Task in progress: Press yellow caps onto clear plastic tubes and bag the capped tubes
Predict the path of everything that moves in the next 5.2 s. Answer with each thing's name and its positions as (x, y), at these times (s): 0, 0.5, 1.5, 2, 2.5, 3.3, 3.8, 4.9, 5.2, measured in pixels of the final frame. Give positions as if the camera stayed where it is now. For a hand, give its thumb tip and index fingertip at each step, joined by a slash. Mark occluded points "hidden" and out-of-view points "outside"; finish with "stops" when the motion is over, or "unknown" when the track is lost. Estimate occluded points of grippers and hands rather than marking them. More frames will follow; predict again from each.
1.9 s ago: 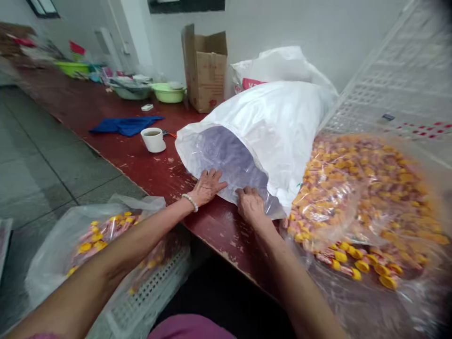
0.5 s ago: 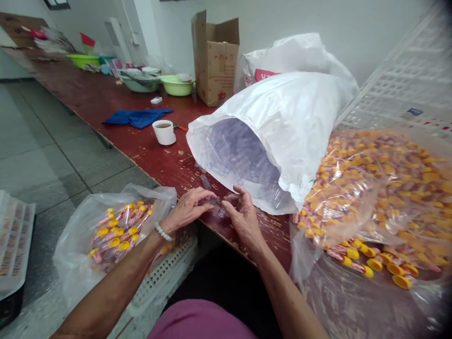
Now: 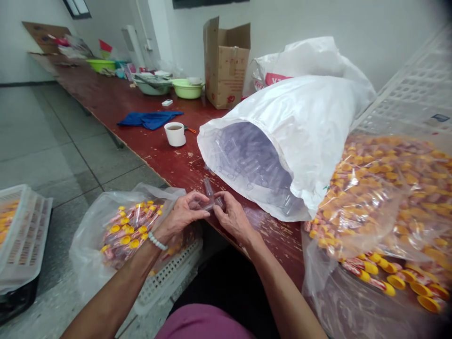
bunch of clear plastic tubes: (212, 204) (230, 206) (252, 228) (262, 233) (266, 240) (288, 275) (286, 266) (300, 282) (305, 290)
yellow cap with pink stem: hidden hidden hidden hidden (359, 266) (309, 272) (303, 262) hidden hidden
yellow cap with pink stem: hidden hidden hidden hidden hidden hidden (388, 277) (316, 284) (314, 284)
left hand: (211, 213)/(209, 201) (195, 192)/(210, 184) (256, 230)/(251, 214) (273, 251)/(266, 219) (287, 262)/(279, 240) (290, 294)/(305, 279) (298, 294)/(299, 280) (309, 309)/(314, 290) (305, 311)/(307, 297)
right hand: (217, 207)/(213, 198) (232, 206)/(233, 205) (265, 229)/(266, 211) (256, 256)/(275, 218) (363, 275)/(356, 267) (341, 303)/(341, 272) (378, 288)/(366, 270) (340, 328)/(355, 296) (291, 318)/(320, 285)

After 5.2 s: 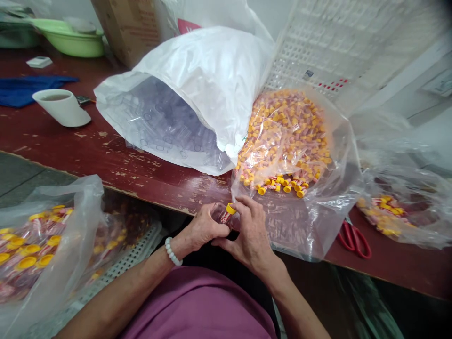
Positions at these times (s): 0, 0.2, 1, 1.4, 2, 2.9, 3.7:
bunch of clear plastic tubes: (225, 216) (221, 214) (220, 221) (217, 211) (229, 222) (219, 214) (228, 220)
yellow cap with pink stem: hidden hidden (221, 206) (227, 203) (229, 204) (231, 206) hidden
yellow cap with pink stem: (230, 209) (225, 210) (229, 209) (224, 209) (235, 227) (227, 214) hidden
yellow cap with pink stem: hidden hidden hidden (263, 189) (239, 215) (219, 205) (228, 212)
yellow cap with pink stem: hidden hidden hidden hidden hidden (260, 184) (242, 227)
left hand: (226, 229)/(228, 220) (226, 229)/(225, 220) (227, 227)/(232, 223) (225, 226)/(226, 211) (223, 234)/(233, 223) (221, 226)/(227, 215) (223, 227)/(229, 221)
right hand: (217, 239)/(231, 207) (220, 231)/(223, 209) (220, 241)/(228, 204) (259, 188)/(262, 184) (247, 222)/(238, 202) (253, 184)/(259, 183) (246, 225)/(241, 224)

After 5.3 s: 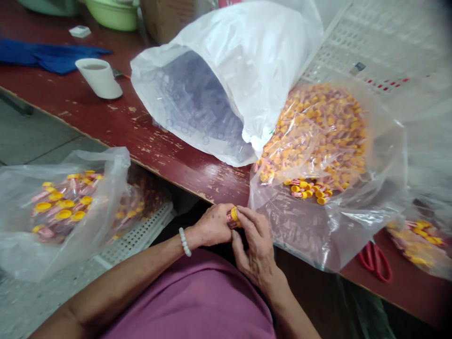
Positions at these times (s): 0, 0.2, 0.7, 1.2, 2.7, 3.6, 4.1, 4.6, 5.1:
bunch of clear plastic tubes: (232, 218) (233, 216) (204, 206) (71, 186) hidden hidden hidden hidden hidden
bunch of clear plastic tubes: hidden hidden hidden hidden hidden hidden (168, 136) (162, 148) (159, 146)
left hand: (232, 228)/(237, 222) (232, 228)/(235, 219) (212, 225)/(212, 213) (87, 189)/(73, 185) (166, 127)/(172, 116) (160, 126)/(164, 115) (159, 131)/(163, 127) (154, 151)/(163, 145) (154, 155)/(158, 132)
right hand: (238, 230)/(236, 211) (239, 224)/(239, 206) (192, 224)/(201, 198) (210, 209)/(209, 197) (202, 150)/(196, 145) (185, 129)/(180, 124) (178, 146)/(178, 141) (166, 155)/(165, 134) (159, 153)/(159, 140)

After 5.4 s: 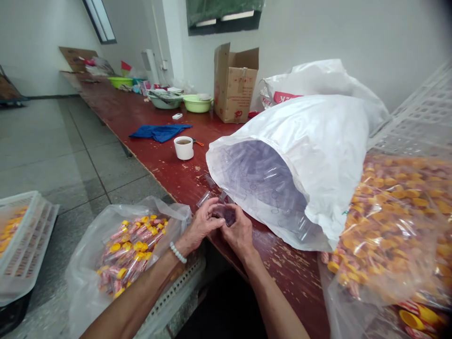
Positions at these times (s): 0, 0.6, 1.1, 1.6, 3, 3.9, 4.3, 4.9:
bunch of clear plastic tubes: (223, 213) (224, 221) (219, 225) (267, 262) (302, 304) (324, 324) (312, 304) outside
yellow cap with pink stem: hidden hidden hidden hidden outside (334, 333) (325, 313) (330, 320)
yellow cap with pink stem: hidden hidden hidden hidden hidden hidden (417, 315) outside
left hand: (223, 220)/(220, 200) (220, 208)/(216, 206) (207, 212)/(207, 209) (280, 276)/(279, 246) (311, 324)/(324, 304) outside/(337, 321) (320, 336)/(330, 309) outside
right hand: (222, 219)/(227, 206) (234, 231)/(232, 215) (236, 232)/(240, 216) (275, 253)/(277, 238) outside outside (416, 325)/(404, 306) outside

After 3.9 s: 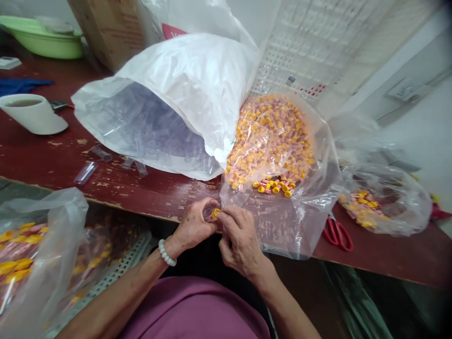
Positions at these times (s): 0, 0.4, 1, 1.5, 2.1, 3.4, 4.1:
bunch of clear plastic tubes: (210, 213) (206, 207) (218, 212) (214, 211) (212, 211) (212, 214) (219, 221)
yellow cap with pink stem: hidden (263, 185) (223, 204) (212, 209) (210, 211) (209, 214) (217, 222)
yellow cap with pink stem: hidden hidden hidden hidden (257, 193) (222, 205) (220, 212)
yellow cap with pink stem: hidden hidden hidden hidden hidden (265, 185) (226, 223)
left hand: (216, 223)/(220, 208) (210, 220)/(217, 204) (226, 223)/(226, 212) (218, 220)/(222, 207) (212, 222)/(223, 207) (213, 224)/(221, 213) (219, 232)/(225, 221)
right hand: (226, 236)/(213, 217) (262, 190)/(259, 184) (226, 212)/(224, 209) (222, 224)/(227, 201) (260, 194)/(259, 190) (262, 186)/(262, 184) (241, 222)/(223, 211)

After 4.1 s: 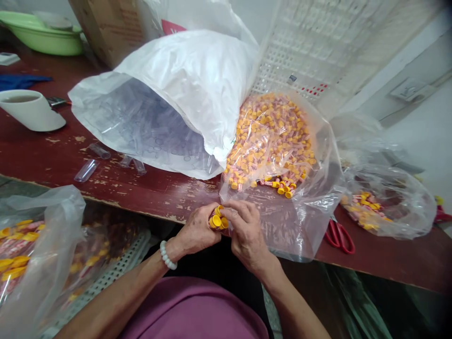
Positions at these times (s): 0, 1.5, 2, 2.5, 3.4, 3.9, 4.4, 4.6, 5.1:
bunch of clear plastic tubes: (218, 220) (2, 244) (1, 246) hidden hidden hidden hidden hidden hidden
bunch of clear plastic tubes: hidden hidden hidden hidden (136, 165) (124, 163) (116, 180) (121, 180) (144, 184)
clear plastic tube: (86, 170) (86, 170) (86, 170) (86, 170) (73, 149) hidden hidden hidden hidden
left hand: (217, 232)/(224, 220) (21, 241)/outside outside outside (68, 157)/(84, 151) (91, 154)/(102, 148) (116, 180)/(116, 174) (121, 185)/(123, 175) (150, 195)/(153, 171)
right hand: (239, 222)/(221, 210) (211, 209)/(210, 192) unknown

